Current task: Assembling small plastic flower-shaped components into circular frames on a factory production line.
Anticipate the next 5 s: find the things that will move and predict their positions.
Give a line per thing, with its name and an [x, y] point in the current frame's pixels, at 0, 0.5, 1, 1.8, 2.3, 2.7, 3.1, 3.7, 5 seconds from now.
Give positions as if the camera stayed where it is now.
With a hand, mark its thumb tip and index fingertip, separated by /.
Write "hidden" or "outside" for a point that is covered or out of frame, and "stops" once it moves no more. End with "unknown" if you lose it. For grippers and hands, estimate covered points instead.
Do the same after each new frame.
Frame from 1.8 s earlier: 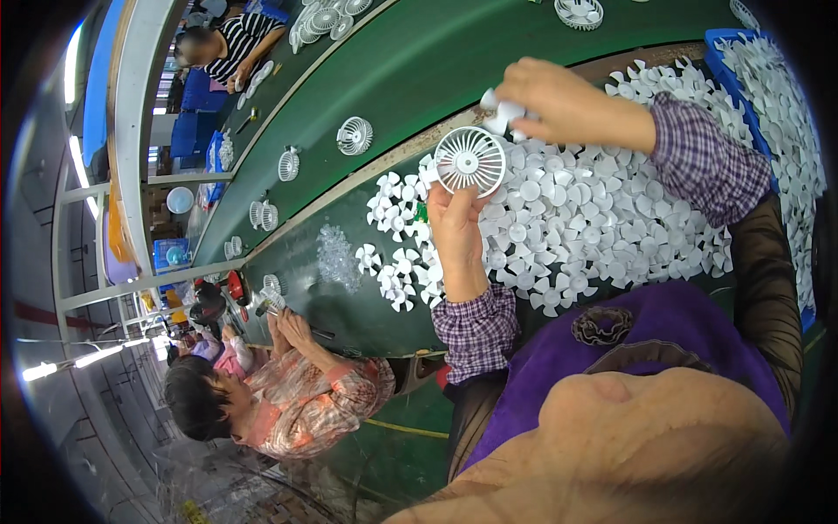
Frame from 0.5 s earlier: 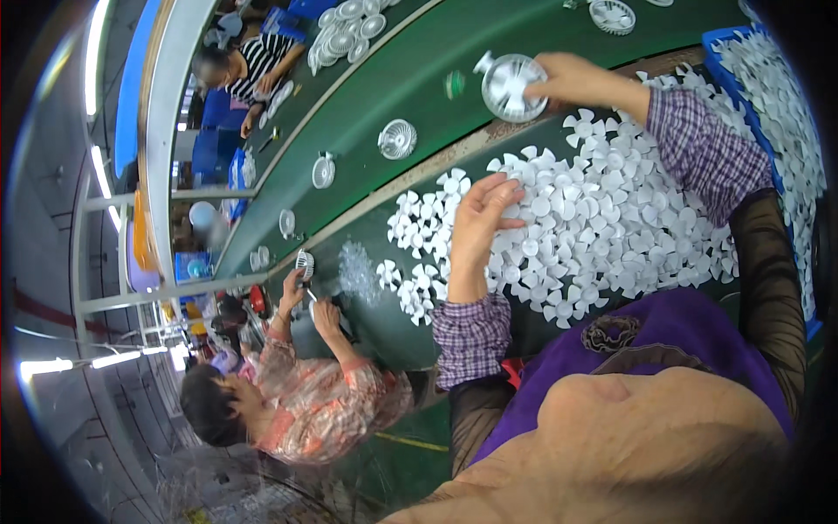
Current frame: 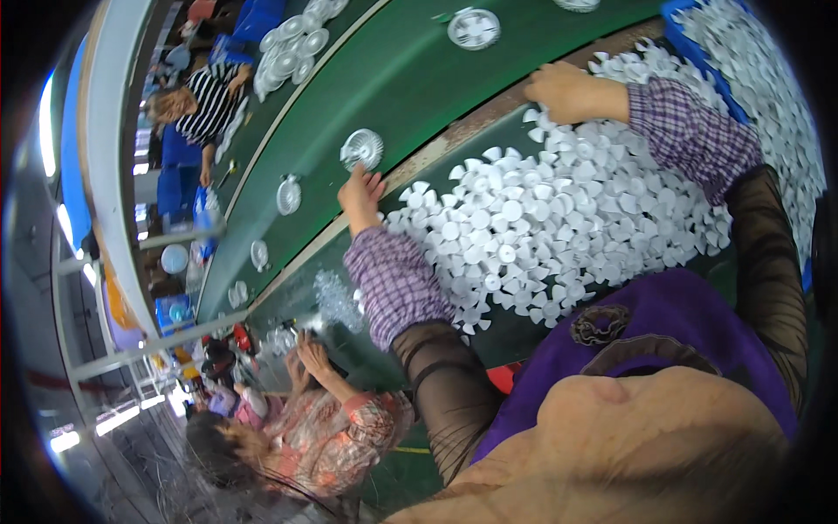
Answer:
white round fan grille: [363, 149] [357, 157] [372, 190] [424, 191] [453, 180] [465, 200] [478, 200] [460, 189] [479, 67]
white plastic fan blade: hidden hidden [529, 124] [478, 152] [464, 181] [467, 196] [479, 198] [464, 187] [479, 70]
left hand: [359, 164]/[362, 169] [370, 158]/[375, 154] [384, 198]/[381, 184] [436, 195]/[420, 178] [474, 174]/[452, 157] [473, 187]/[456, 174] [483, 196]/[466, 177] [472, 186]/[449, 169] [437, 187]/[439, 183]
right hand: [559, 111]/[546, 99] [556, 106]/[549, 94] [546, 126]/[532, 120] [504, 152]/[480, 131] [489, 182]/[477, 169] [491, 185]/[474, 167] [493, 191]/[479, 165] [486, 189]/[468, 172] [495, 75]/[506, 67]

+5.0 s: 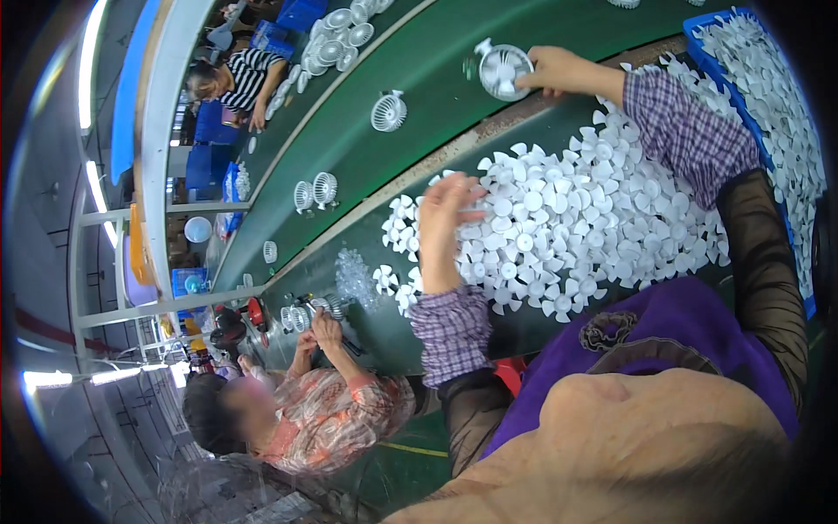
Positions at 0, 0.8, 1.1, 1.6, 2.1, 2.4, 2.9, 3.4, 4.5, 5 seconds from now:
white round fan grille: [505, 72] [522, 42] stops
white plastic fan blade: [505, 75] [522, 42] stops
white round fan grille: [388, 113] [389, 109] [378, 191] [459, 209] [483, 175] [475, 96] [450, 142] [468, 171] [487, 145] [506, 155]
white plastic fan blade: hidden hidden hidden hidden hidden hidden [515, 119] [535, 132] [516, 144] [508, 151]
left hand: [460, 178]/[463, 177] [393, 127]/[393, 125] [398, 199]/[391, 182] [462, 209]/[451, 194] [482, 185]/[474, 165] [455, 115]/[447, 102] [447, 150]/[446, 135] [468, 176]/[458, 159] [497, 169]/[478, 138] [509, 154]/[497, 142]
right hand: [520, 81]/[531, 76] [552, 139]/[559, 129] [565, 137]/[567, 122] [554, 146]/[542, 135] [546, 154]/[531, 145] [540, 145]/[532, 136] [532, 123]/[524, 110] [553, 141]/[543, 126] [531, 151]/[509, 133] [526, 158]/[513, 139]

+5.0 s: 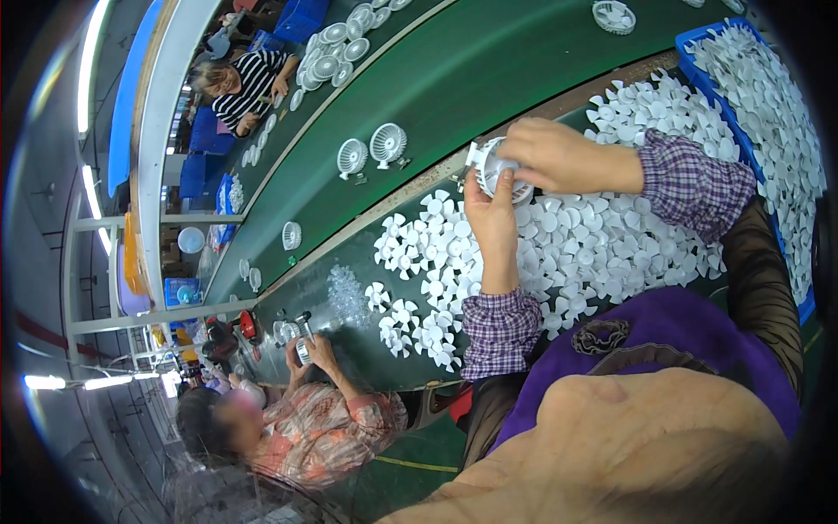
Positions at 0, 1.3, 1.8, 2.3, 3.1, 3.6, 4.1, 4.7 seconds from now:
white round fan grille: [503, 170] hidden [579, 56] stops
white plastic fan blade: [505, 168] hidden [542, 65] stops
white round fan grille: [352, 157] [352, 157] [352, 157] [352, 157] [352, 157] [420, 96] [423, 136] [430, 281]
white round fan grille: [388, 143] [388, 143] [388, 143] [388, 143] [388, 143] [477, 80] [440, 125] [435, 246]
white plastic fan blade: hidden [399, 339] [390, 328] [377, 295] hidden hidden hidden hidden
left hand: [506, 170]/[494, 158] [429, 338]/[413, 339] [399, 327]/[383, 331] [390, 293]/[374, 296] [399, 181]/[387, 176] [457, 76]/[450, 81] [425, 132]/[424, 136] [450, 264]/[438, 245]
right hand: [523, 175]/[510, 157] [559, 162]/[540, 150] [556, 163]/[555, 150] [567, 118]/[553, 118] [563, 152]/[548, 138] [568, 146]/[552, 129] [564, 148]/[550, 133] [563, 138]/[547, 124]

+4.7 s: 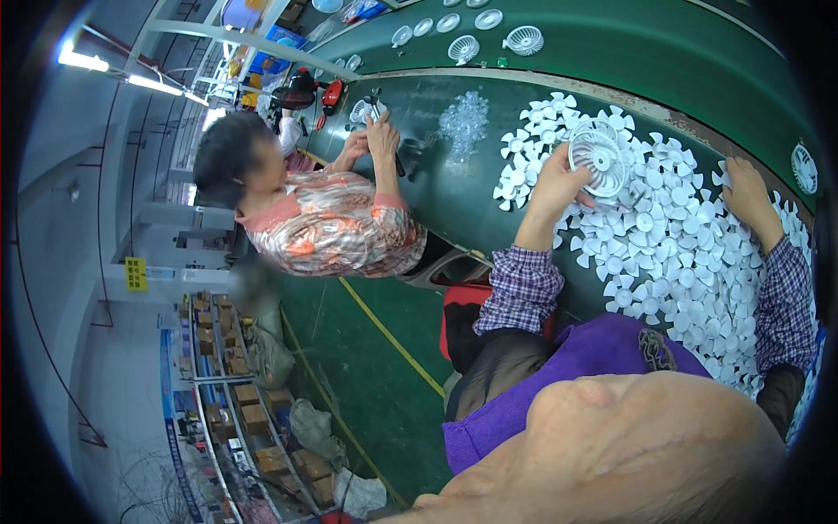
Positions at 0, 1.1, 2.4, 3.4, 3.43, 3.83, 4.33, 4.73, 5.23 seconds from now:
white round fan grille: [596, 165] [628, 158] [695, 172] hidden hidden hidden hidden hidden hidden
white plastic fan blade: [721, 176] [719, 171] [716, 173] [794, 135] [797, 133] hidden hidden hidden hidden
white round fan grille: [602, 147] [590, 142] [590, 142] [596, 139] [596, 140] [565, 132] [638, 156] [664, 159] [678, 170]
white plastic fan blade: hidden hidden hidden [663, 147] [663, 145] [712, 151] [723, 169] [722, 156] [681, 171]
left hand: [592, 174]/[592, 151] [622, 154]/[627, 146] [676, 184]/[670, 158] [573, 144]/[561, 164] [577, 145]/[565, 163] [555, 145]/[555, 134] [622, 171]/[624, 146] [648, 175]/[649, 149] [672, 176]/[665, 157]
right hand: [733, 187]/[731, 164] [731, 187]/[731, 165] [698, 192]/[707, 158] [686, 171]/[674, 146] [680, 175]/[665, 148] [704, 148]/[709, 153] [731, 183]/[730, 169] [726, 171]/[729, 153] [680, 195]/[682, 168]

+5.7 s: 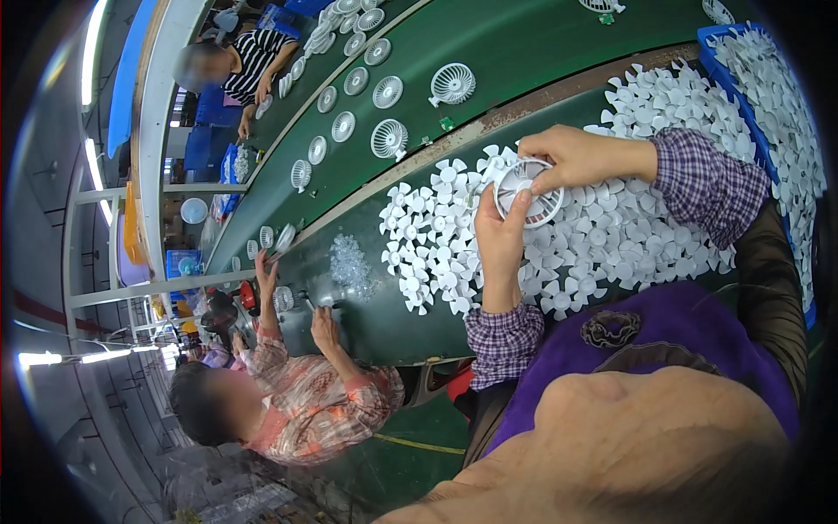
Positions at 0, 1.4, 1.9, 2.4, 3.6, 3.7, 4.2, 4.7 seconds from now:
white round fan grille: [529, 191] [579, 35] stops
white plastic fan blade: [529, 191] [579, 35] stops
white round fan grille: [453, 84] [493, 64] [426, 177] [452, 248] stops
white round fan grille: [389, 138] [442, 61] [407, 159] hidden [414, 224] stops
left hand: [524, 191]/[513, 174] [473, 67]/[462, 63] [402, 164]/[393, 159] [429, 240]/[416, 231] [632, 305]/[636, 299] [630, 307]/[634, 300] [629, 305]/[634, 298] [429, 256]/[418, 261]
right hand: [539, 192]/[532, 168] [567, 131]/[578, 117] [556, 130]/[570, 119] [596, 134]/[598, 113] [753, 226]/[766, 217] [750, 214]/[766, 205] [756, 194]/[762, 184] [693, 192]/[688, 169]

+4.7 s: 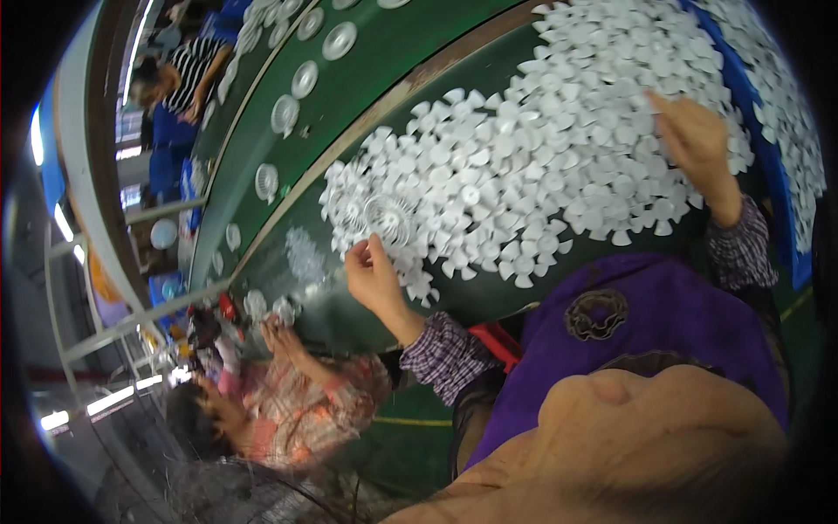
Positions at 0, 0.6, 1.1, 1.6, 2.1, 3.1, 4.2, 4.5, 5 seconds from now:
white round fan grille: [389, 220] [387, 225] [380, 207] [466, 147] [462, 155] [458, 27] outside stops
white plastic fan blade: hidden hidden hidden [558, 137] [455, 166] [452, 30] outside stops
white plastic fan blade: hidden hidden hidden hidden hidden hidden outside outside [575, 41]
left hand: [374, 237]/[365, 244] [382, 233]/[371, 249] [360, 219]/[351, 219] [475, 166]/[460, 128] [499, 159]/[484, 134] [481, 156]/[489, 140] [458, 161]/[465, 154] [442, 191]/[447, 185] [337, 77]/[343, 78]
right hand: [662, 120]/[652, 93] [620, 136]/[620, 118] [630, 122]/[632, 100] [571, 142]/[555, 105] [507, 160]/[485, 135] [492, 8]/outside [575, 9]/outside [547, 6]/outside [611, 89]/[603, 72]

